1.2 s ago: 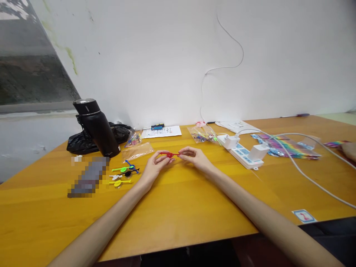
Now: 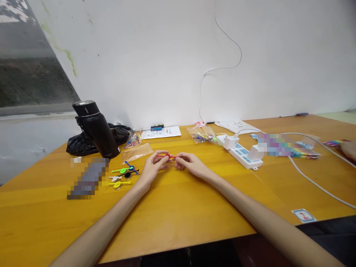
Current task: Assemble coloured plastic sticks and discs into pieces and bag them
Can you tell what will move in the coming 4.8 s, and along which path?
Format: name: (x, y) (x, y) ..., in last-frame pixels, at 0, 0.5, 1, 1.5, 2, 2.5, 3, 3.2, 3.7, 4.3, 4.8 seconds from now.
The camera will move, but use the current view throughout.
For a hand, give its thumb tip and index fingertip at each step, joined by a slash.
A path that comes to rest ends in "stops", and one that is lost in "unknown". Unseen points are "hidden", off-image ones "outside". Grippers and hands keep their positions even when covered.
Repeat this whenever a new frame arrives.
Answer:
red plastic stick: (172, 158) (170, 159) (167, 155) (182, 137) (184, 136) (184, 137) (179, 140) (174, 148) (170, 153) stops
red plastic disc: (169, 156) (168, 159) (168, 155) (181, 136) (184, 136) (184, 137) (178, 139) (174, 148) (168, 153) stops
right hand: (176, 159)/(175, 163) (175, 159)/(175, 168) (173, 164)/(174, 171) (184, 148)/(179, 152) (185, 147)/(180, 150) (185, 147)/(179, 150) (184, 147)/(181, 154) (183, 150)/(186, 158) (181, 151)/(180, 160) (179, 157)/(179, 161) (176, 160)/(177, 165)

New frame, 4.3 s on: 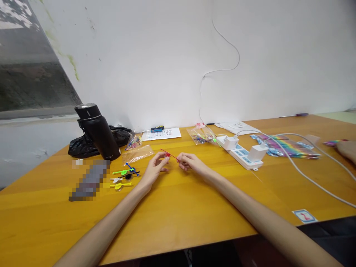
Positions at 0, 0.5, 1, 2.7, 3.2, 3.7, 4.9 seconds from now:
red plastic stick: (169, 154) (170, 156) (170, 152) (117, 173) stops
red plastic disc: (167, 154) (168, 155) (169, 152) (118, 173) stops
right hand: (179, 159)/(180, 162) (176, 161)/(177, 166) (178, 156)/(179, 161) (128, 172)/(134, 175) (185, 154)/(191, 162) (192, 160)/(197, 166) (193, 161)/(198, 167)

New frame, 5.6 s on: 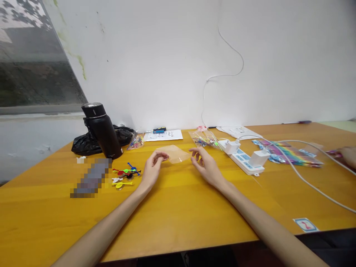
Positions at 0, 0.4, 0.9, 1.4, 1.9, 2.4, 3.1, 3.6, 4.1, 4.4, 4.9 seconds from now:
clear plastic bag: (172, 154) (173, 158) (175, 156) (177, 158) (178, 170) (176, 166) (176, 167) (173, 165) (170, 163) (168, 162) (161, 152)
black stick-and-disc piece: (130, 176) (130, 176) (130, 176) (130, 176) (130, 176) (130, 176) (130, 176) (130, 176) (134, 170) (151, 139) (163, 134)
left hand: (164, 157)/(166, 156) (165, 158)/(168, 157) (167, 158)/(168, 156) (173, 166)/(174, 156) (177, 180)/(177, 160) (175, 177)/(175, 156) (174, 174)/(174, 156) unknown
right hand: (193, 158)/(189, 154) (191, 164)/(189, 165) (189, 167)/(186, 164) (192, 162)/(189, 163) (191, 166)/(187, 172) (187, 166)/(187, 168) (186, 159)/(181, 158) (142, 167)/(139, 167) (144, 163)/(141, 164) (158, 133)/(156, 134) (168, 126)/(166, 128)

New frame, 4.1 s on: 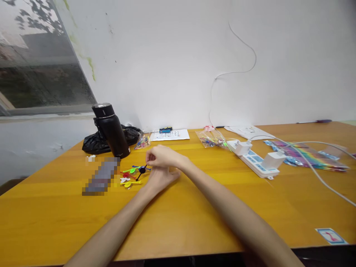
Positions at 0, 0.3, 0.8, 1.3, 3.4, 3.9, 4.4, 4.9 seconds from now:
clear plastic bag: (178, 164) (176, 163) (169, 153) (166, 156) hidden hidden (177, 164) (180, 152)
black stick-and-disc piece: (142, 170) (160, 140) (173, 135) (164, 160) hidden hidden (172, 167) (171, 166)
yellow stick-and-disc piece: (128, 185) (128, 185) (128, 185) (128, 185) (128, 185) (131, 188) (146, 150) (193, 137)
right hand: (151, 163)/(149, 164) (166, 134)/(164, 135) (178, 127)/(175, 128) (164, 142)/(167, 148) (151, 181)/(141, 180) (148, 180)/(144, 178) (158, 144)/(158, 146) (203, 126)/(204, 129)

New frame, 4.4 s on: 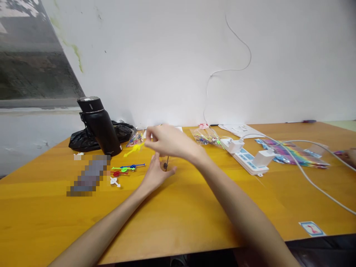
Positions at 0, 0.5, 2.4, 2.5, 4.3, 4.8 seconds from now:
clear plastic bag: (170, 162) (174, 150) (187, 147) (169, 160) (186, 143) hidden
yellow stick-and-disc piece: (136, 148) (186, 134) hidden (169, 164) hidden hidden
white stick-and-disc piece: (114, 181) (114, 181) (125, 157) (136, 140) hidden hidden
left hand: (175, 166)/(167, 153) (173, 165)/(166, 153) (176, 166)/(170, 154) (175, 165)/(168, 153) (175, 166)/(170, 160) unknown
right hand: (150, 142)/(150, 144) (197, 123)/(198, 126) (136, 148)/(126, 152) (148, 134)/(139, 134) (139, 162)/(136, 166) (131, 183)/(126, 184)

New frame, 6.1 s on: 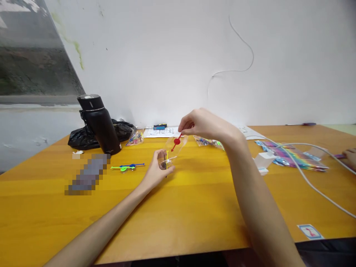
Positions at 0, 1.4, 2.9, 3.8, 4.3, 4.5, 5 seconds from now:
red plastic stick: (176, 142) hidden hidden (165, 157) (165, 159) (165, 159) hidden
red plastic disc: (177, 142) hidden (163, 164) (165, 159) (164, 161) (165, 160) hidden
clear plastic bag: (174, 151) hidden (168, 165) (174, 151) (172, 155) (173, 156) (177, 151)
green stick-and-disc piece: (123, 169) (123, 169) (129, 159) (176, 145) (168, 157) (171, 160) (171, 158)
right hand: (186, 132)/(181, 134) (133, 177)/(133, 176) (142, 152)/(143, 156) (178, 128)/(186, 139) (165, 142)/(179, 152) (158, 132)/(165, 142) (141, 170)/(144, 170)

